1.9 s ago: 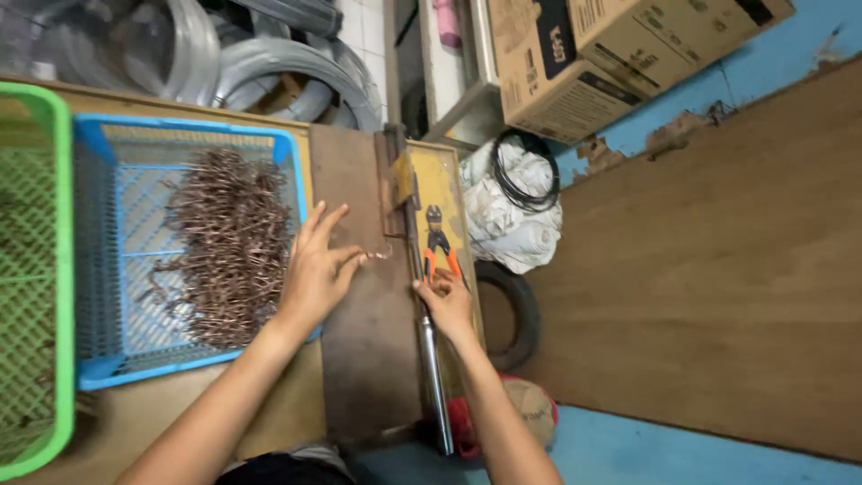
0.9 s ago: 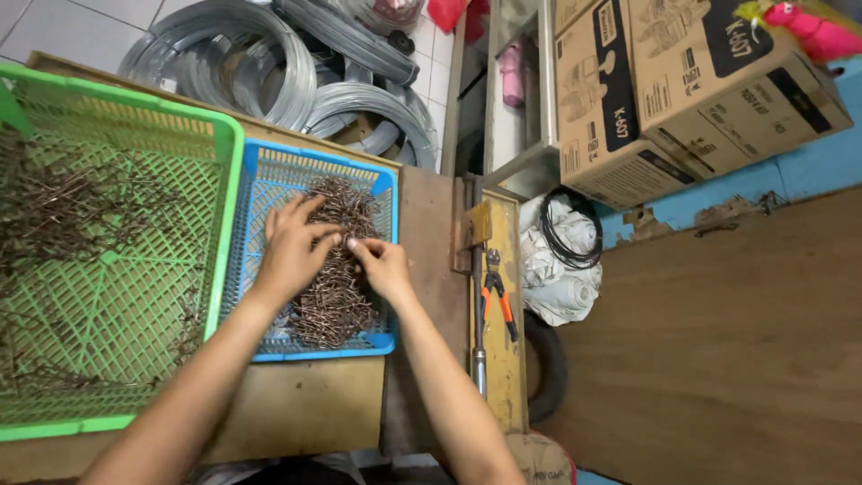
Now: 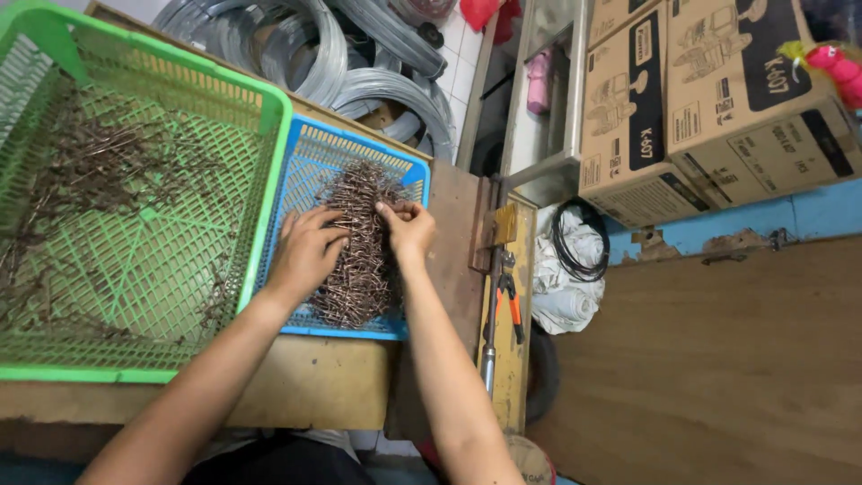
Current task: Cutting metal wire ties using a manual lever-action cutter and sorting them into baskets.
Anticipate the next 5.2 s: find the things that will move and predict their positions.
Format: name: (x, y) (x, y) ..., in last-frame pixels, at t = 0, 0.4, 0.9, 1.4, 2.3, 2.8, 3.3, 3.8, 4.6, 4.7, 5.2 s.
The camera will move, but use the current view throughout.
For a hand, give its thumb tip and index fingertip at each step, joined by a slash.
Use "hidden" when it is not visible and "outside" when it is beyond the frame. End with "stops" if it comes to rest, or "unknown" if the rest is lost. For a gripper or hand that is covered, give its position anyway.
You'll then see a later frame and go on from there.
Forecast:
copper-colored wire tie: hidden hidden hidden hidden (155, 225) (148, 224) (128, 224) (115, 251) (55, 225) (20, 223) (55, 250)
left hand: (348, 240)/(352, 236) (335, 226)/(341, 220) outside outside (135, 225)/(127, 203) (138, 232)/(133, 208) (114, 253)/(119, 222) (138, 268)/(145, 242) (46, 225)/(49, 218) (10, 222)/(7, 206) (69, 260)/(60, 239)
right hand: (378, 205)/(393, 207) (359, 198)/(364, 199) (130, 206)/(140, 197) (134, 209)/(151, 216) (177, 227)/(166, 235) (143, 229)/(162, 219) (136, 215)/(144, 213) (103, 247)/(108, 236) (191, 217)/(197, 211) (159, 225)/(161, 209) (79, 198)/(87, 196)

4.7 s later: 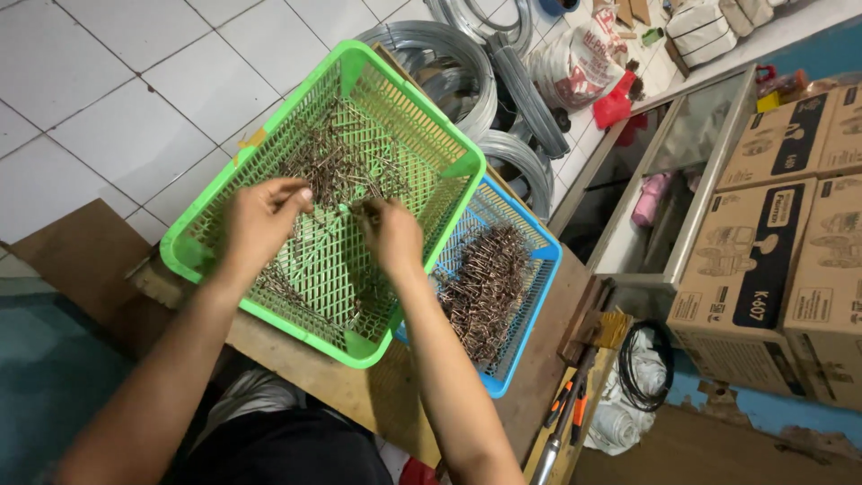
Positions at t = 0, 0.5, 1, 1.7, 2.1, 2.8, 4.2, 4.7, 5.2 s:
steel cutter lever: (558, 431) (558, 431) (558, 431) (558, 431) (558, 431) (557, 423) (612, 446) (581, 440) (582, 445)
copper-colored wire tie: (310, 199) (293, 217) (315, 190) (440, 238) (516, 297) (586, 340) (580, 327) (591, 340) (589, 339)
left hand: (307, 198)/(306, 184) (300, 228)/(297, 209) (306, 212)/(306, 185) (421, 240)/(431, 231) (505, 296)/(514, 291) (574, 336)/(576, 333) (571, 328)/(573, 320) (589, 340)/(591, 336) (590, 340)/(590, 336)
right hand: (360, 223)/(365, 211) (333, 188)/(336, 188) (336, 180)/(345, 168) (463, 237)/(466, 223) (536, 300)/(534, 290) (555, 426)/(548, 432) (605, 444)/(605, 446) (575, 438)/(573, 442) (603, 415)/(551, 415)

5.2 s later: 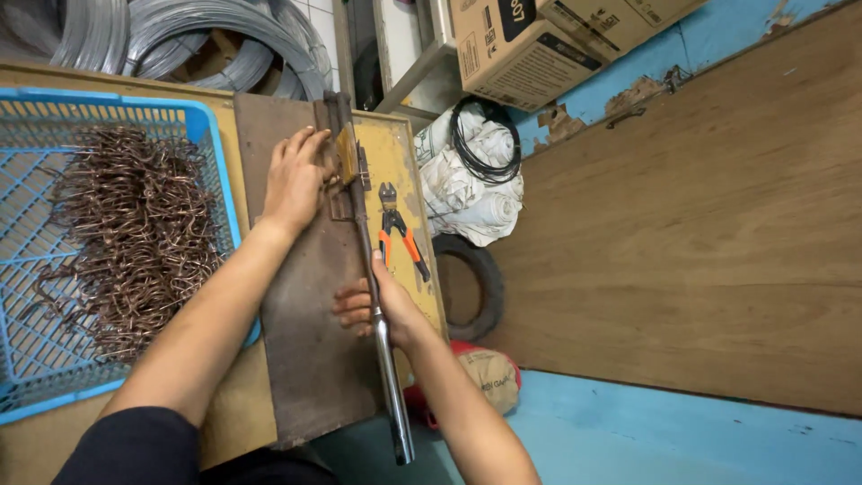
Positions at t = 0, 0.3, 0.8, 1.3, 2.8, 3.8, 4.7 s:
steel cutter lever: (376, 299) (375, 291) (370, 279) (368, 278) (380, 285) (369, 293) (361, 274)
copper-colored wire tie: (335, 181) (336, 179) (338, 178) (334, 176) (336, 182) (303, 230) (202, 296)
left hand: (336, 181)/(334, 176) (339, 181)/(337, 177) (339, 174)/(335, 167) (336, 167)/(332, 163) (336, 186)/(334, 177) (288, 235)/(283, 227) (193, 317)/(186, 308)
right hand: (376, 255)/(338, 293) (376, 248)/(358, 303) (364, 251)/(349, 306) (364, 253)/(351, 301) (367, 265)/(380, 269) (362, 274)/(375, 279) (215, 281)/(218, 272)

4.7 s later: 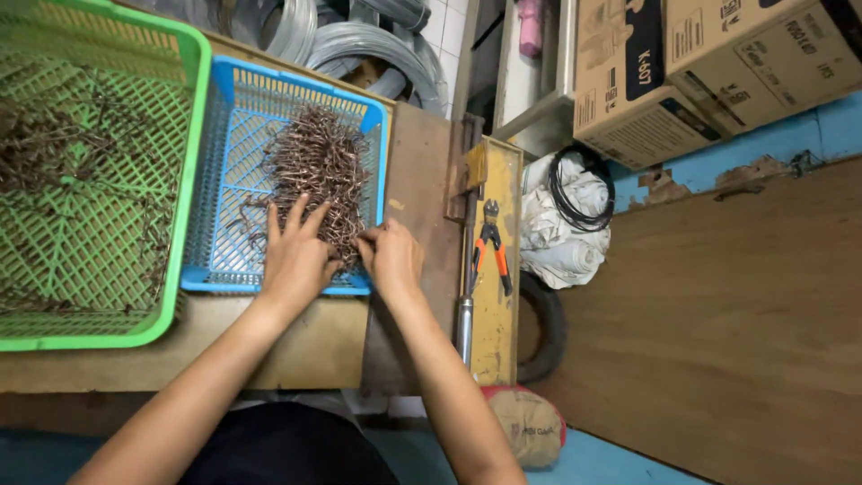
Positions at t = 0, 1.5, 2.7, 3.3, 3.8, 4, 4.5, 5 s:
steel cutter lever: (467, 286) (467, 286) (467, 286) (471, 288) (491, 285) (497, 283) (488, 285) (478, 289)
copper-colored wire tie: hidden hidden (367, 201) (444, 179) (444, 182) (454, 182) (460, 187) (461, 190)
left hand: (338, 266)/(335, 258) (113, 241)/(110, 242) (348, 205)/(353, 196) (438, 178)/(440, 176) (441, 183)/(442, 180) (451, 183)/(451, 179) (455, 189)/(457, 185) (454, 188)/(457, 185)
right hand: (357, 244)/(360, 238) (139, 201)/(132, 198) (384, 201)/(382, 194) (465, 289)/(473, 298) (485, 285)/(491, 297) (490, 284)/(495, 296) (480, 285)/(486, 295) (474, 289)/(475, 294)

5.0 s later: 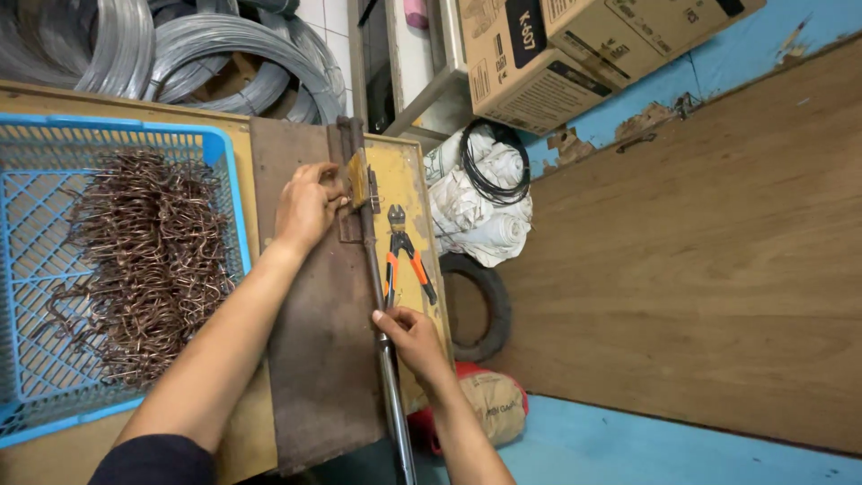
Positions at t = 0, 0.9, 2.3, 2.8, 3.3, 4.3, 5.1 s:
copper-colored wire tie: (346, 201) (349, 198) (346, 199) (348, 196) (349, 208) (337, 269) (179, 318)
left hand: (338, 200)/(340, 197) (349, 201)/(350, 194) (340, 187)/(335, 174) (347, 189)/(339, 178) (351, 212)/(350, 203) (320, 273)/(317, 266) (160, 329)/(160, 319)
right hand: (377, 316)/(381, 320) (382, 279)/(362, 332) (375, 281)/(354, 330) (363, 294)/(369, 306) (381, 290)/(398, 299) (367, 302)/(381, 307) (192, 304)/(194, 278)

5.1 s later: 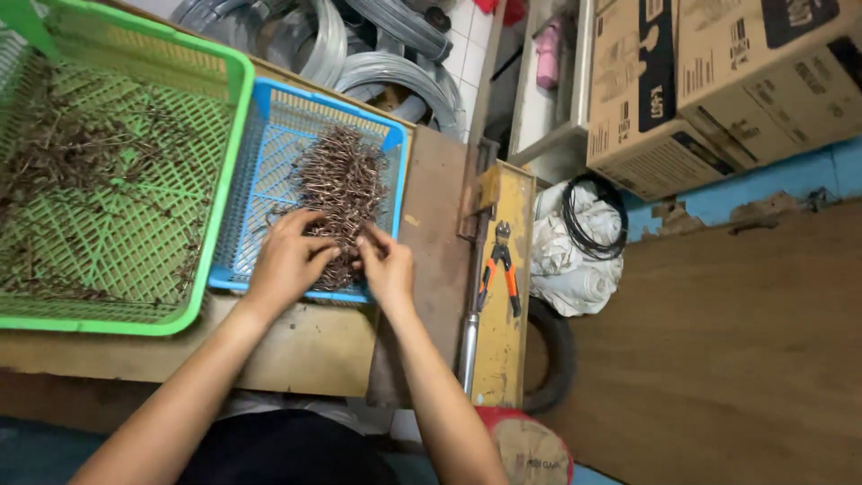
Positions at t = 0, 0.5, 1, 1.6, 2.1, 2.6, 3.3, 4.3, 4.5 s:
steel cutter lever: (473, 304) (473, 304) (473, 304) (473, 304) (473, 304) (473, 304) (475, 304) (502, 304) (504, 306)
copper-colored wire tie: hidden hidden hidden hidden (149, 173) (344, 197) (455, 214) (461, 203) (461, 203)
left hand: (335, 252)/(337, 246) (357, 222)/(355, 216) (155, 193)/(163, 193) (76, 207)/(77, 202) (105, 178)/(114, 165) (324, 198)/(331, 191) (441, 215)/(440, 212) (448, 205)/(445, 201) (447, 202)/(445, 197)
right hand: (360, 241)/(364, 225) (368, 212)/(375, 212) (214, 170)/(215, 166) (84, 191)/(99, 195) (179, 166)/(189, 187) (360, 207)/(365, 188) (477, 287)/(485, 294) (503, 304)/(510, 306) (505, 302)/(511, 305)

